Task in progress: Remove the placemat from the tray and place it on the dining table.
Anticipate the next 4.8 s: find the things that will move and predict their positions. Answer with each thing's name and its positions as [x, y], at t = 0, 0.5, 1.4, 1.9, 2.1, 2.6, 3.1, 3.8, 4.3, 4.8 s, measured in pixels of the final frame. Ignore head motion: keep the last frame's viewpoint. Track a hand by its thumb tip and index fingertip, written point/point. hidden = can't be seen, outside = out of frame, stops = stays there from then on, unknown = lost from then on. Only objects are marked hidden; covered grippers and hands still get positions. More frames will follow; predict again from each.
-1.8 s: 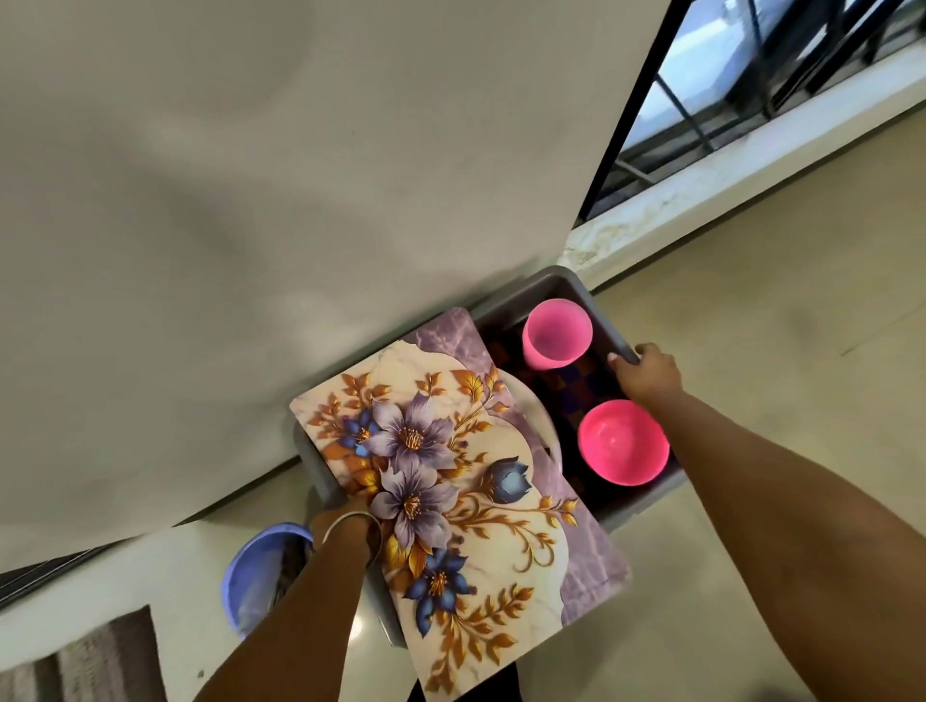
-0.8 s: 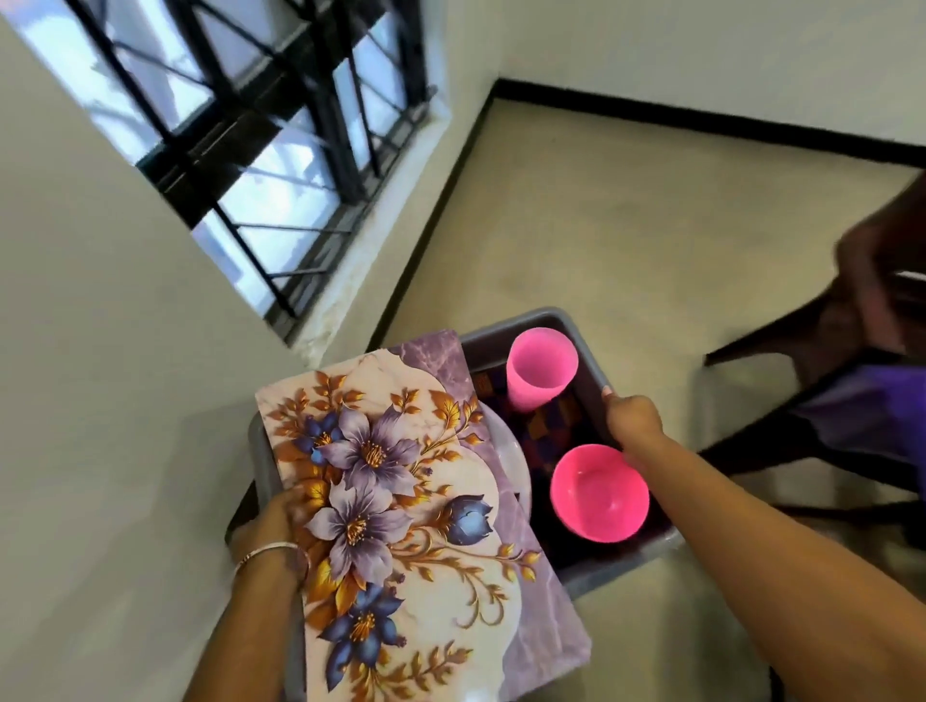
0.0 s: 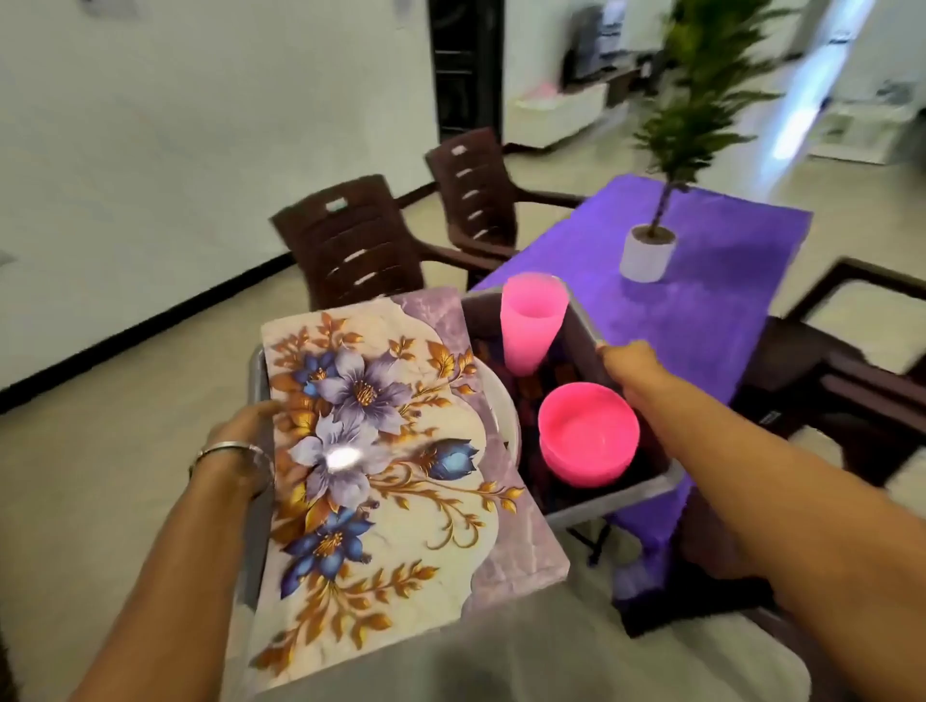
grey plastic tray: [499, 427] [890, 458] outside outside outside [914, 493] [887, 489] [872, 492] [785, 492] [785, 492]
floral placemat: [398, 463] [672, 424] [894, 485] [839, 503] [817, 504] [773, 508] [764, 503] stops
left hand: [293, 404]/[288, 418] [611, 331]/[602, 332] [798, 400]/[805, 400] [780, 439]/[766, 439] unknown
right hand: [596, 346]/[609, 360] outside outside outside outside outside outside outside [809, 512]/[840, 515] [815, 481]/[831, 486]

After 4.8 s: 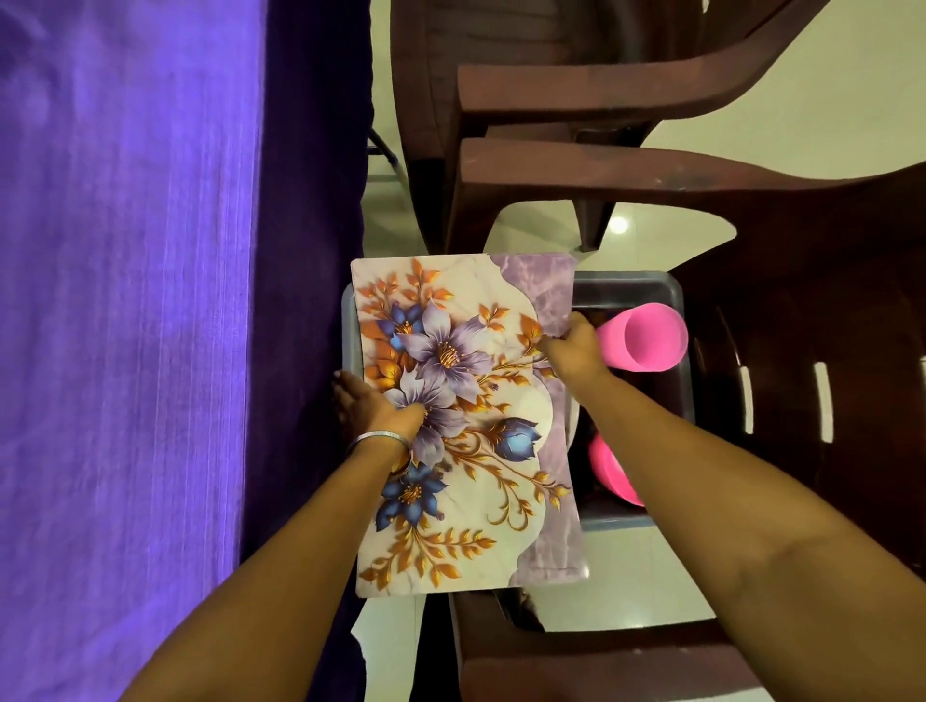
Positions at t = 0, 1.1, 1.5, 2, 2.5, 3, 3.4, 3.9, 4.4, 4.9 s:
floral placemat: [466, 423] hidden hidden hidden outside outside outside outside outside outside

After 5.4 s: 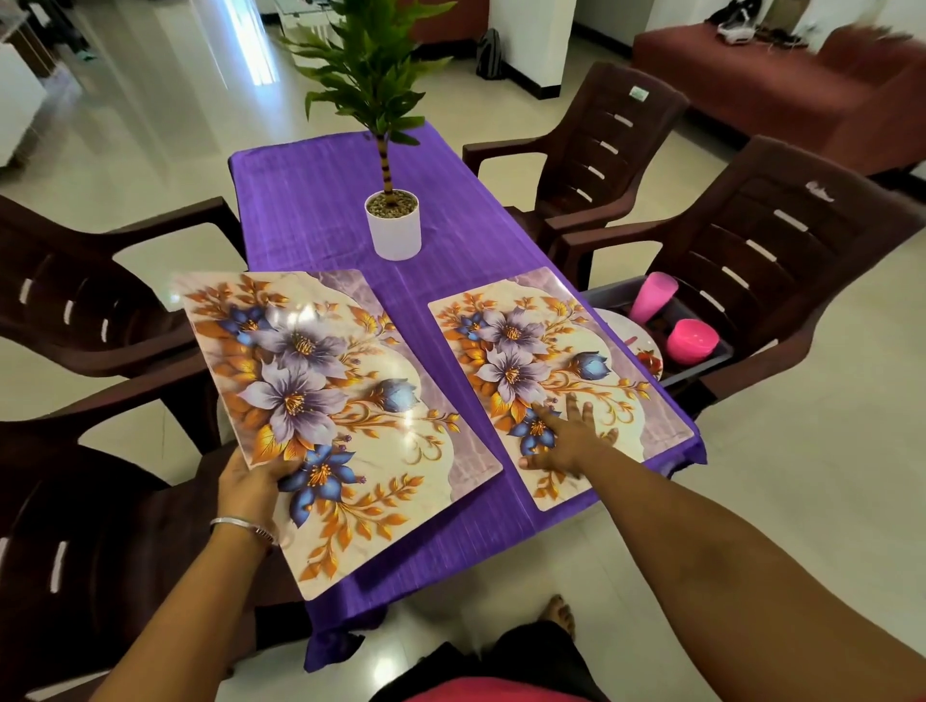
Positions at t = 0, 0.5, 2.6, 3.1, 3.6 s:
floral placemat: [344, 412] [350, 417] [373, 431] [368, 442] [381, 440]
left hand: [296, 458]/[286, 436] [303, 464]/[295, 448] [168, 482]/[140, 496] unknown
right hand: [522, 460]/[538, 405] [517, 457]/[534, 405] [388, 519]/[401, 443] [373, 532]/[401, 451] [393, 533]/[407, 454]

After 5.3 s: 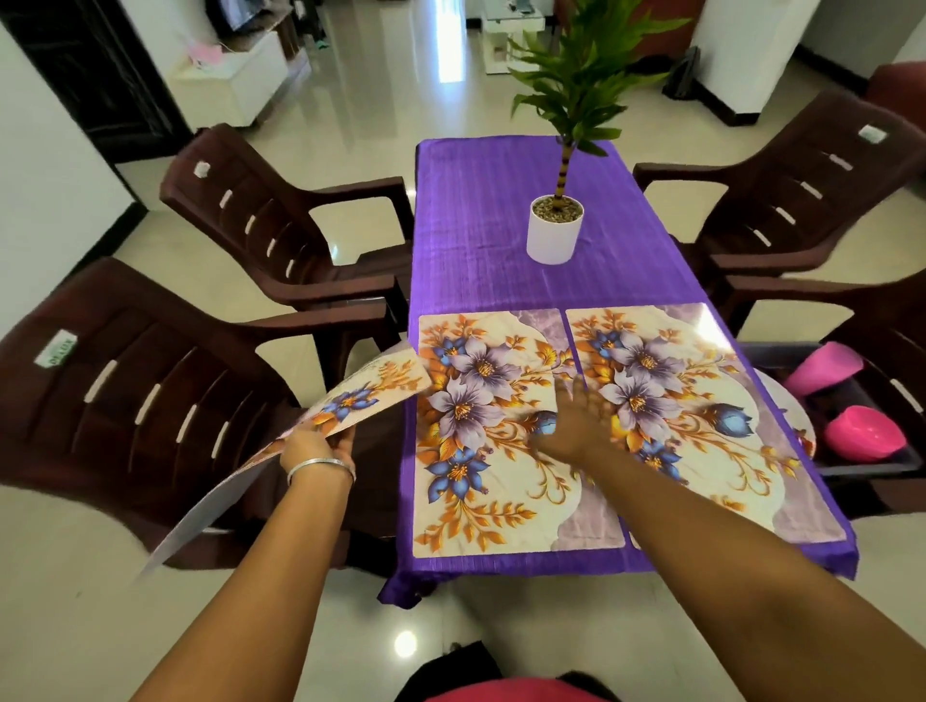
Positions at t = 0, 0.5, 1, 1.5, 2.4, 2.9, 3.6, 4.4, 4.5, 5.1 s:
floral placemat: [506, 426] [488, 402] stops
floral placemat: [297, 434] [86, 490] outside outside outside [27, 19] outside [435, 13] [453, 13] [543, 56]
left hand: [320, 420]/[321, 415] outside outside outside outside [2, 58]/[6, 50] [218, 6]/outside [419, 24]/[425, 16] [437, 25]/[443, 18] [542, 59]/[550, 51]
right hand: [523, 432]/[560, 374] [271, 379]/[259, 402] outside outside outside [69, 67]/[81, 55] [254, 15]/[260, 14] [420, 38]/[426, 41] [435, 39]/[441, 43] [508, 77]/[510, 80]

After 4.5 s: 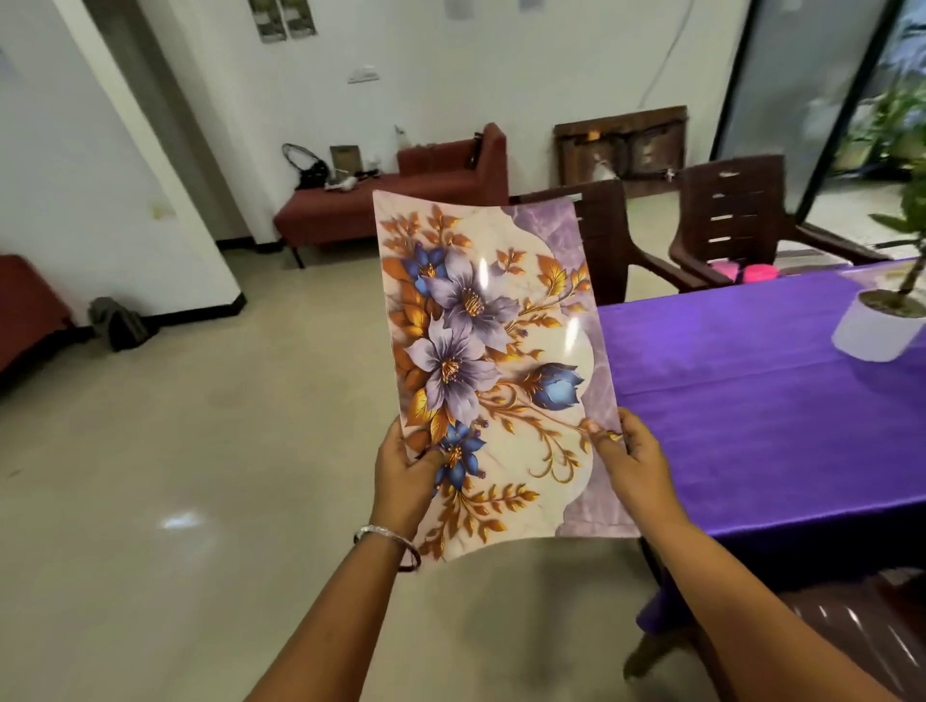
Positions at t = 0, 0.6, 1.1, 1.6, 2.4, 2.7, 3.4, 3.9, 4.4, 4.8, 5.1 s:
floral placemat: [498, 376] [584, 290] [711, 337] [747, 425] [728, 403] [725, 410] stops
floral placemat: hidden hidden [648, 300] [656, 344] [646, 329] stops
left hand: [443, 445]/[439, 421] [526, 309]/[534, 292] [643, 313]/[646, 311] [628, 315]/[623, 321] [613, 366]/[653, 342] [610, 377]/[655, 358] stops
right hand: [592, 420]/[588, 413] [627, 335]/[639, 332] [739, 391]/[755, 393] [752, 468]/[773, 485] [638, 394]/[695, 405] stops

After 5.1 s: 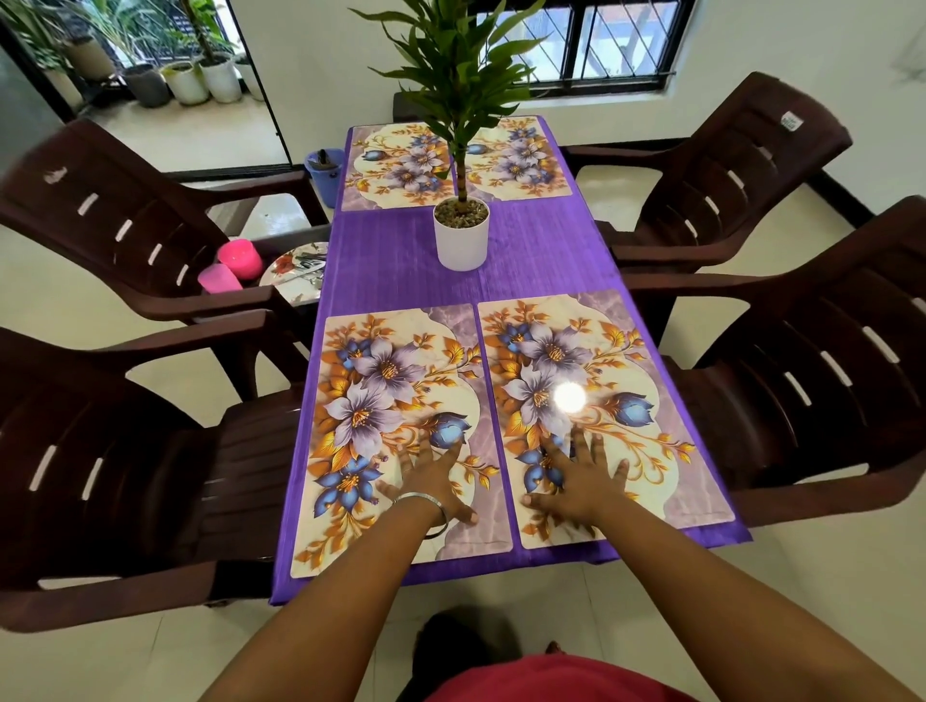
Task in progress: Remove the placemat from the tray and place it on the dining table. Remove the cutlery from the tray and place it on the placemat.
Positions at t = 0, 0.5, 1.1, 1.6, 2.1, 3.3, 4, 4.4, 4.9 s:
left hand: [478, 515]/[455, 440] [477, 515]/[454, 440] [474, 516]/[452, 441] [474, 516]/[450, 442] [464, 481]/[441, 431] outside outside outside outside
right hand: [524, 492]/[548, 432] [523, 493]/[548, 432] [523, 493]/[548, 432] [522, 493]/[548, 432] [508, 467]/[530, 410] outside outside outside outside

